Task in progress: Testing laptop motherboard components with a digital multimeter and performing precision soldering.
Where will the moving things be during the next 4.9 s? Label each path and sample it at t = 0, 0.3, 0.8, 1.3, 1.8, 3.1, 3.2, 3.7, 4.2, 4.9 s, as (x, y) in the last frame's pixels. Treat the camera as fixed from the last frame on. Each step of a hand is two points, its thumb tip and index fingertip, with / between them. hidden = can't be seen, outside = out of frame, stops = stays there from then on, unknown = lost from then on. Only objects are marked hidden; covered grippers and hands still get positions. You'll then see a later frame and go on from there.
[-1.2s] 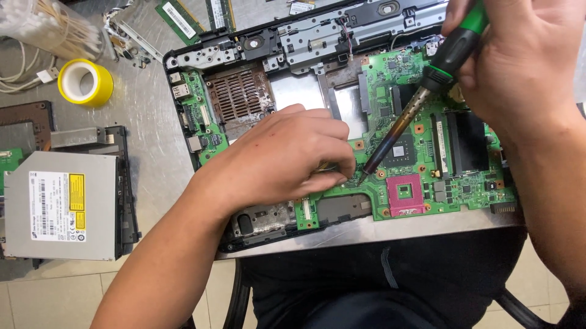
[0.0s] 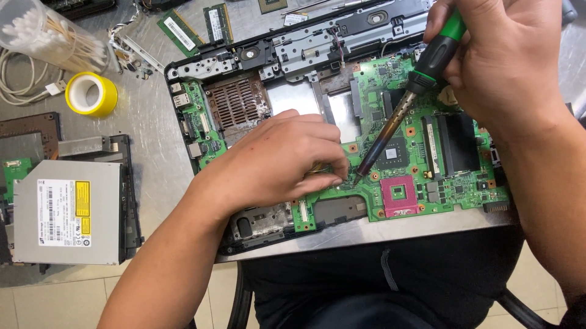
yellow spool of solder wire: (318, 168) (318, 168) (319, 170) (319, 169) (318, 169) (307, 160) stops
left hand: (338, 184)/(337, 179) (340, 184)/(338, 178) (340, 186)/(338, 180) (340, 187)/(338, 180) (339, 187)/(337, 181) (316, 172)/(321, 167) (318, 169)/(324, 167) (331, 172)/(331, 170) (317, 165)/(325, 164) (317, 166)/(326, 167)
right hand: outside/(432, 31) outside/(434, 30) outside/(435, 29) outside/(436, 26) outside/(434, 26) outside/(446, 20) outside/(444, 23) outside/(442, 25) outside/(447, 18) outside/(450, 15)

